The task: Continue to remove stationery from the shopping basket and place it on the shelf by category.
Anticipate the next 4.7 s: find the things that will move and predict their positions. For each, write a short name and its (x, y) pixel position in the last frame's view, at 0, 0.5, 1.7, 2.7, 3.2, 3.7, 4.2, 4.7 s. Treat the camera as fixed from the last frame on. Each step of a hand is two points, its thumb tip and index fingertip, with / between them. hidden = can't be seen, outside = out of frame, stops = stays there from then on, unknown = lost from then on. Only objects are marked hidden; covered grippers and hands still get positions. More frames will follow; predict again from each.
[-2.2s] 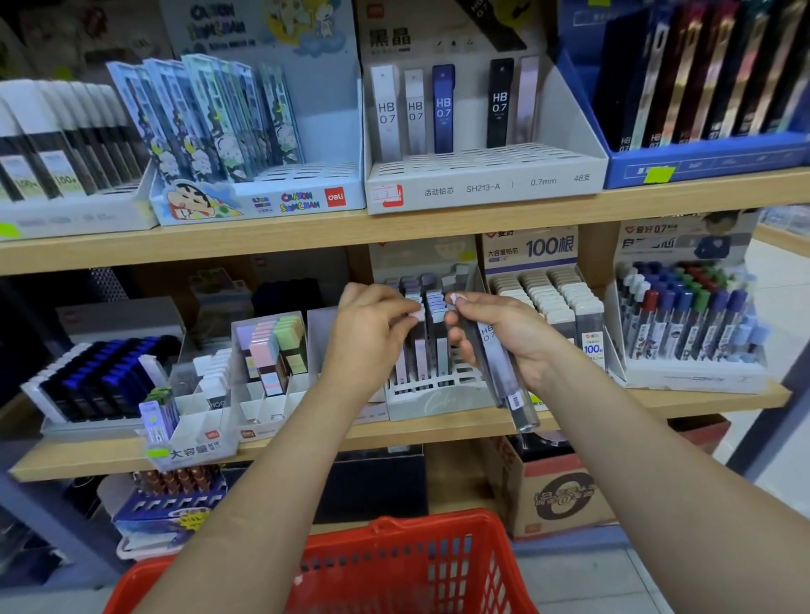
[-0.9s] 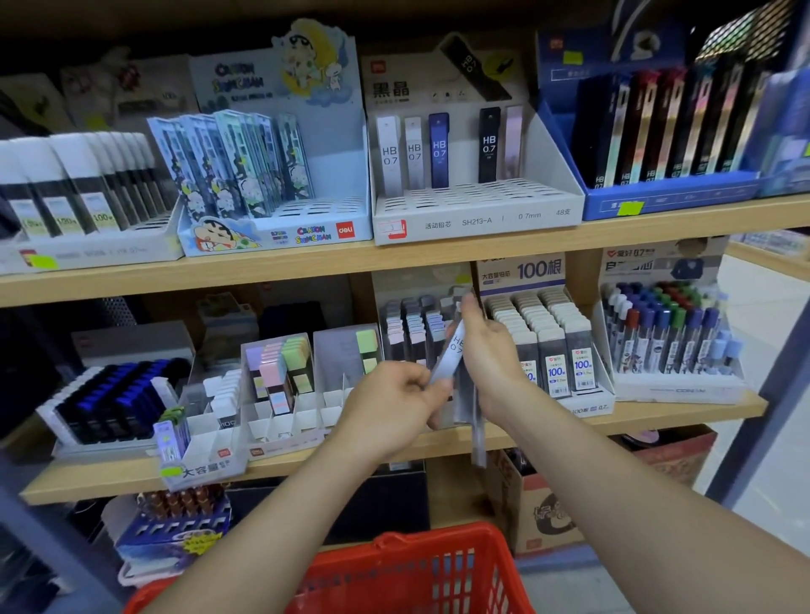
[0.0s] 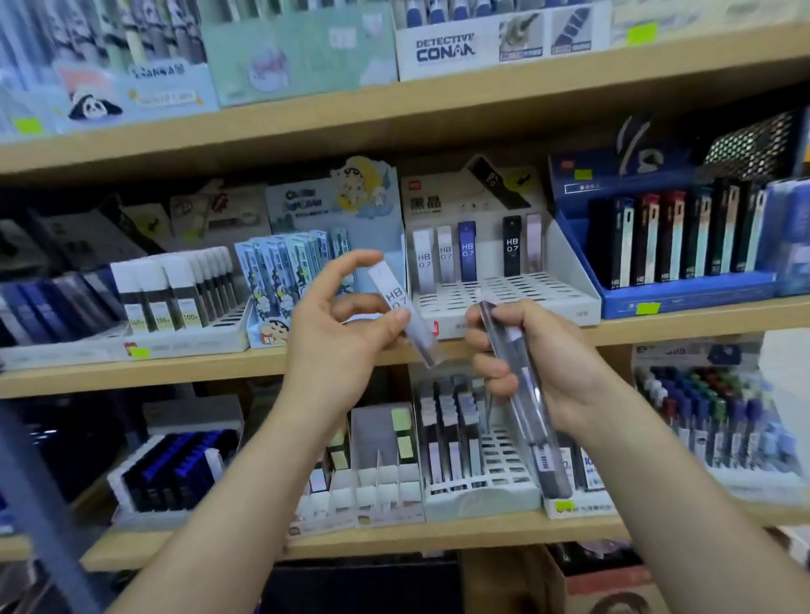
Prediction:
white HB 0.7 lead case: (402, 310) (408, 251) (424, 261) stops
long grey lead case with pale cap: (542, 446) (552, 396) (522, 408) (493, 402) (438, 373) (410, 445) (424, 448) (417, 461)
long grey lead case with pink cap: (506, 354) (534, 318) (505, 315) (514, 288) (508, 306) (491, 418) (510, 475) (518, 477)
left hand: (406, 312)/(387, 256) (407, 231)/(401, 205) (420, 237)/(431, 220) (511, 453)/(486, 402) (469, 423)/(450, 385) (427, 439)/(424, 370) (434, 440)/(426, 392) (431, 455)/(427, 412)
right hand: (481, 309)/(464, 319) (532, 262)/(502, 276) (506, 268)/(464, 269) (526, 230)/(493, 247) (459, 343)/(463, 322) (449, 394)/(451, 435) (504, 451)/(490, 451) (494, 445)/(484, 448)

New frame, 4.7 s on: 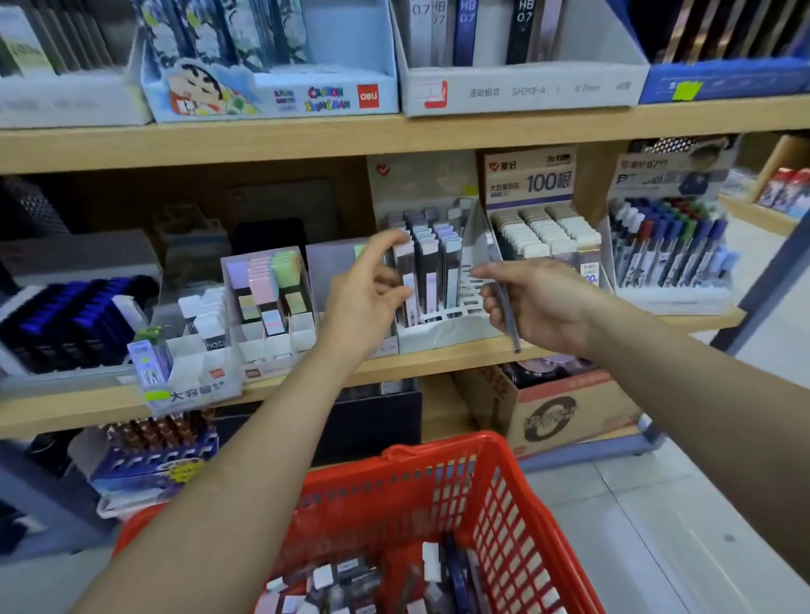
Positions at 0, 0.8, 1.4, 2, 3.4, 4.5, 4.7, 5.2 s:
long grey lead case with pink cap: (504, 301) (474, 288) (450, 285) (438, 261) (424, 289) (433, 285) stops
left hand: (409, 288)/(408, 238) (391, 272)/(397, 232) (424, 243)/(424, 219) (421, 224)/(425, 204) (412, 266)/(416, 238) (282, 467)/(303, 473) (281, 553)/(299, 558) (335, 599)/(318, 560)
right hand: (482, 272)/(467, 278) (478, 274)/(465, 262) (455, 285)/(428, 301) (477, 286)/(466, 276) (426, 286)/(432, 303) (332, 506)/(332, 517) (322, 547)/(320, 556) (365, 565)/(352, 576)

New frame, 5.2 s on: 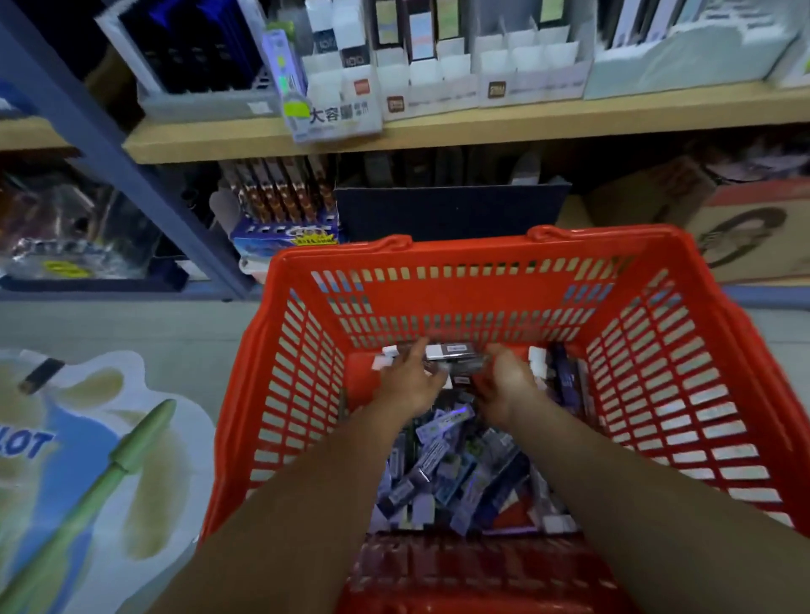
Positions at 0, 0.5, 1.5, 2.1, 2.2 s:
short lead case with pink cap: hidden hidden (478, 343) (501, 278) (497, 232)
black 100 lead case with white cap: hidden hidden (512, 339) (560, 271) (570, 250)
long clear grey lead case: hidden hidden (528, 387) (574, 348) (585, 331)
left hand: (446, 369)/(428, 339) (437, 392)/(466, 361) (474, 328)/(471, 350) (495, 288)/(501, 289) (483, 239)/(499, 249)
right hand: (477, 348)/(462, 355) (457, 339)/(454, 352) (492, 319)/(494, 327) (547, 242)/(529, 249) (558, 220)/(537, 217)

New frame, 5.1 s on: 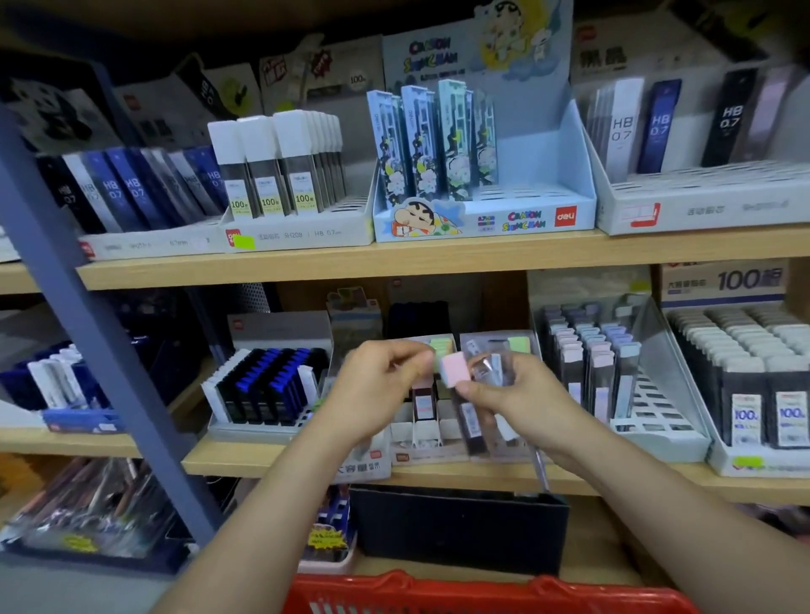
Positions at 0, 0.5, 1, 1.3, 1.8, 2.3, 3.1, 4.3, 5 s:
short lead case with pink cap: (464, 401) (435, 321) (420, 338) (410, 344) (405, 338) (408, 334) (417, 361) stops
short lead case with white cap: hidden hidden hidden hidden hidden hidden hidden (387, 388) (371, 362)
black 100 lead case with white cap: (501, 415) (476, 327) (461, 358) (470, 356) hidden hidden (468, 383) (466, 452) (491, 449)
long clear grey lead case: (529, 437) (489, 345) (473, 362) (485, 362) (476, 375) (485, 380) (482, 384) (497, 473) (514, 473)
left hand: (428, 355)/(438, 352) (396, 364)/(420, 351) (397, 327)/(403, 301) (411, 327)/(414, 315) (422, 333)/(408, 317) (411, 308)/(405, 303) (416, 345)/(417, 338) (384, 331)/(397, 313) (358, 348)/(372, 323)
right hand: (456, 384)/(457, 377) (452, 311)/(455, 309) (421, 342)/(436, 343) (434, 341)/(442, 341) (415, 360)/(426, 355) (425, 361)/(433, 357) (423, 362)/(431, 352) (405, 421)/(418, 424) (439, 413)/(423, 403)

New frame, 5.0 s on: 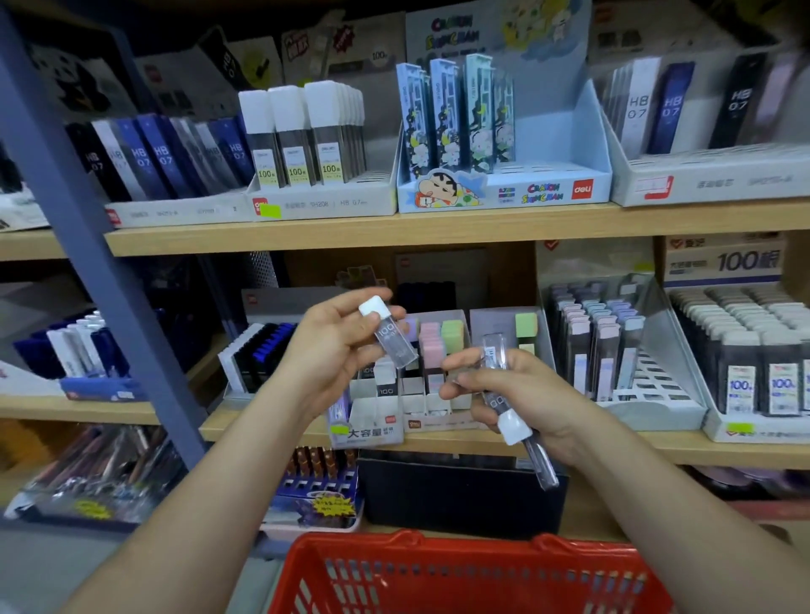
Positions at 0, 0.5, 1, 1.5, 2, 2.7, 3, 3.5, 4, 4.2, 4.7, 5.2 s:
short lead case with white cap: (389, 332) (356, 346) (382, 374) (384, 378) hidden hidden hidden hidden (382, 377) stops
small translucent lead case: hidden hidden (432, 386) (422, 379) (422, 367) (409, 345) (413, 354) (412, 359) (345, 350) (355, 361) (333, 352) (341, 366)
black 100 lead case with white cap: (504, 411) (468, 438) (465, 444) (465, 442) (482, 399) (474, 418) (470, 420) (467, 421) (467, 414) (458, 412) (442, 421) (440, 419)
long clear grey lead case: (525, 433) (492, 453) (486, 456) (487, 459) (496, 427) (494, 446) (488, 446) (488, 457) (485, 448) (482, 447) (469, 455) (465, 458)
left hand: (376, 317)/(390, 294) (346, 332)/(353, 313) (379, 366)/(385, 347) (387, 350)/(392, 341) (414, 377)/(413, 354) (418, 358)/(414, 298) (413, 351)/(419, 309) (405, 346)/(407, 318) (342, 329)/(343, 321) (352, 340)/(356, 335) (324, 335)/(329, 322) (338, 359)/(342, 349)
right hand: (455, 378)/(439, 370) (424, 413)/(423, 355) (418, 422)/(412, 366) (412, 408)/(402, 396) (437, 351)/(438, 366) (425, 365)/(410, 368) (418, 380)/(415, 376) (423, 364)/(412, 376) (436, 384)/(438, 383) (428, 385)/(422, 388) (414, 387)/(407, 381) (409, 382)/(397, 390)

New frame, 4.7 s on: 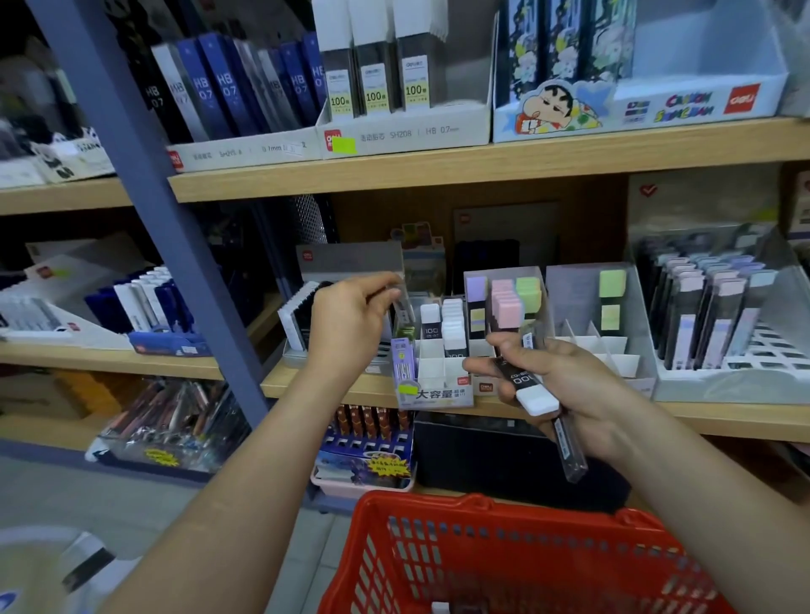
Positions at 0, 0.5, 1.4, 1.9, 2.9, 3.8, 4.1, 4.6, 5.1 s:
small translucent lead case: (401, 308) (405, 325) (404, 323) hidden hidden hidden hidden hidden hidden
black 100 lead case with white cap: (524, 384) (525, 380) (522, 376) (520, 342) (430, 313) (454, 352) (457, 358) (459, 360) (469, 366)
grey lead case with white cap: hidden hidden hidden hidden (544, 340) (518, 340) (512, 336) (514, 341) (500, 318)
long clear grey lead case: (557, 420) (555, 422) (556, 422) (541, 386) (590, 409) (596, 417) (594, 409) (594, 408) (602, 407)
left hand: (392, 289)/(396, 276) (402, 317)/(406, 307) (397, 307)/(402, 298) (498, 311)/(474, 315) (427, 295)/(435, 281) (458, 336)/(459, 313) (461, 335)/(461, 315) (455, 328)/(455, 316) (506, 330)/(505, 275)
right hand: (494, 346)/(482, 340) (489, 340)/(474, 349) (492, 333)/(479, 342) (513, 298)/(492, 295) (538, 294)/(501, 305) (511, 341)/(504, 344) (509, 333)/(523, 350) (512, 325)/(517, 344) (527, 287)/(494, 324)

